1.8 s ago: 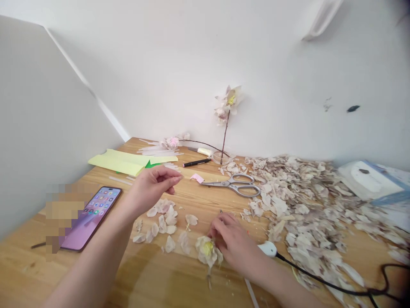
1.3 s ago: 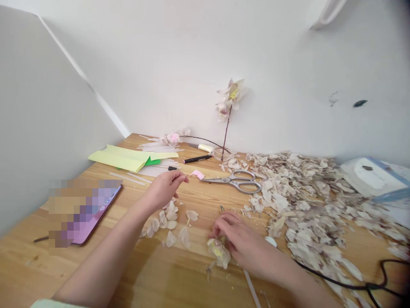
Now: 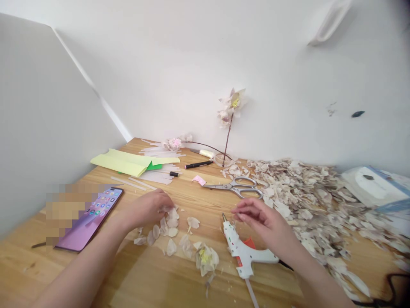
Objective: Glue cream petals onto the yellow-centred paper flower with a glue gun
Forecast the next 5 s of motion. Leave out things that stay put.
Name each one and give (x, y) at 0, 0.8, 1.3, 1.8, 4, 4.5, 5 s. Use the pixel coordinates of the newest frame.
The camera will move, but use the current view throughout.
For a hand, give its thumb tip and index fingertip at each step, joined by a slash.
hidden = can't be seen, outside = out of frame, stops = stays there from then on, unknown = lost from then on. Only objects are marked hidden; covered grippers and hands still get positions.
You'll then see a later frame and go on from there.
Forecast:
cream petal: hidden (174, 197) (212, 223) (215, 228) (207, 221) stops
right hand: (240, 214)/(238, 210) (239, 207)/(244, 213) (217, 224)/(226, 213) (216, 227)/(229, 218) unknown

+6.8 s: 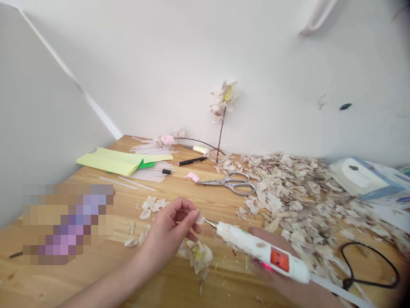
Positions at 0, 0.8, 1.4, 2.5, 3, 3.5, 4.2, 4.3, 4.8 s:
yellow-centred cream flower head: (200, 256) (200, 256) (201, 263) (244, 196) (253, 195) (248, 196) (235, 215) (235, 221) (230, 231)
white hot glue gun: (261, 251) (239, 245) stops
cream petal: (200, 219) (192, 205) (193, 207) (196, 176) (200, 186) (208, 194) (206, 194) (208, 196) (211, 207)
left hand: (200, 210)/(196, 217) (192, 200)/(189, 205) (193, 200)/(188, 204) (196, 167)/(191, 173) (197, 179)/(197, 183) (209, 183)/(203, 190) (205, 186)/(204, 192) (207, 189)/(206, 194) (210, 198)/(211, 205)
right hand: (244, 252)/(255, 263) (256, 245)/(238, 225) (214, 258)/(197, 245) (240, 200)/(259, 180) (238, 195)/(253, 182) (232, 199)/(247, 188) (226, 211)/(236, 191) (227, 211)/(237, 192) (225, 218)/(230, 198)

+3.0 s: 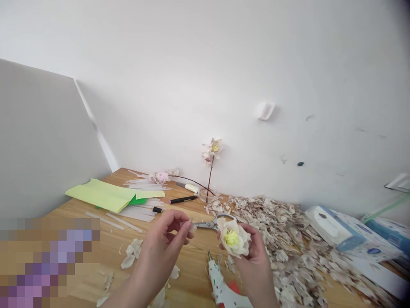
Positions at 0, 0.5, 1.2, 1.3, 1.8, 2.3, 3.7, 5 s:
yellow-centred cream flower head: (233, 239) (229, 240) (219, 256) (218, 262) (214, 272) (210, 273) (215, 256) (218, 262)
cream petal: (192, 228) (198, 236) (197, 237) (198, 239) (201, 252) (195, 248) (193, 229) (200, 244)
left hand: (190, 221)/(190, 225) (200, 225)/(195, 232) (196, 228)/(195, 234) (197, 231)/(197, 236) (200, 241)/(201, 249) (196, 237)/(197, 239) (191, 224)/(194, 218) (198, 240)/(202, 229)
right hand: (224, 240)/(237, 227) (219, 244)/(232, 232) (214, 256)/(223, 235) (215, 256)/(224, 236) (212, 264)/(218, 243) (210, 281)/(212, 250) (216, 256)/(230, 234) (214, 262)/(230, 240)

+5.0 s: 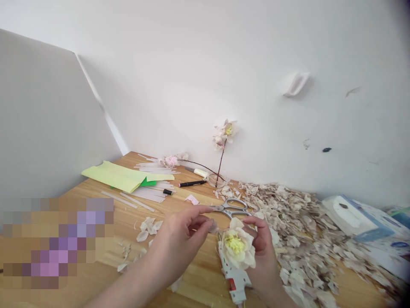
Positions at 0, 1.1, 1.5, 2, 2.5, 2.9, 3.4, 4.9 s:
yellow-centred cream flower head: (237, 246) (240, 233) (240, 237) (236, 243) (232, 244) (230, 241) (233, 233) (229, 231)
cream petal: (213, 226) (221, 233) (220, 233) (220, 232) (218, 229) (217, 224) (219, 218) (217, 215)
left hand: (212, 222)/(216, 211) (214, 226)/(213, 209) (212, 226)/(211, 211) (213, 224)/(209, 209) (217, 219)/(208, 202) (211, 210)/(208, 202) (223, 229)/(210, 204) (225, 242)/(207, 205)
right hand: (227, 243)/(244, 224) (224, 242)/(230, 219) (221, 240)/(233, 223) (218, 245)/(237, 226) (223, 246)/(245, 229) (228, 240)/(245, 229) (231, 237)/(247, 226) (229, 235)/(244, 229)

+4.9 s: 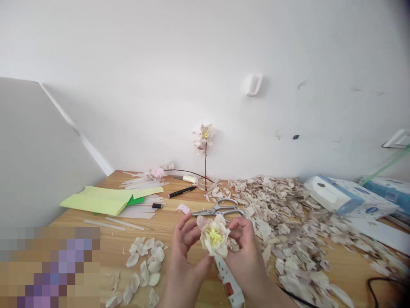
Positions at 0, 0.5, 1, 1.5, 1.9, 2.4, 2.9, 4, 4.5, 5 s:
yellow-centred cream flower head: (215, 236) (213, 242) (212, 241) (212, 240) (213, 242) (214, 244) (213, 238) (190, 298) stops
cream petal: (202, 222) (201, 227) (200, 224) (201, 222) (202, 223) (203, 225) (201, 224) (189, 276) stops
left hand: (211, 249)/(191, 214) (206, 246)/(184, 210) (207, 247)/(183, 211) (206, 244)/(181, 210) (206, 244)/(181, 210) (210, 248)/(184, 211) (208, 247)/(184, 210) (160, 208)/(154, 215) (155, 215)/(156, 219) (131, 248)/(139, 240)
right hand: (216, 240)/(229, 230) (216, 246)/(229, 237) (217, 245)/(229, 236) (219, 240)/(231, 235) (217, 239)/(230, 232) (218, 244)/(229, 235) (220, 240)/(230, 230) (215, 288)/(194, 271) (223, 278)/(205, 276) (221, 264)/(217, 275)

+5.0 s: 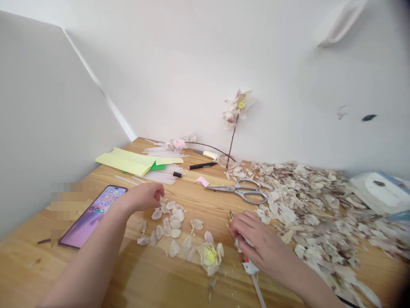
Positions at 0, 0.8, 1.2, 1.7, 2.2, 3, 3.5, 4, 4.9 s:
cream petal: hidden hidden hidden (223, 211) (231, 206) (226, 222) (222, 220) (221, 219) (229, 220)
left hand: (155, 205)/(161, 199) (161, 206)/(167, 201) (161, 200)/(167, 194) (218, 209)/(212, 198) (201, 202)/(198, 196) (225, 221)/(222, 215) (218, 219)/(220, 218) (215, 213)/(223, 210) (224, 221)/(222, 205)
right hand: (241, 235)/(237, 243) (242, 230)/(238, 239) (241, 224)/(235, 230) (230, 216)/(239, 207) (239, 208)/(247, 205) (232, 221)/(238, 213) (231, 223)/(235, 218) (227, 223)/(236, 213) (242, 221)/(243, 217)

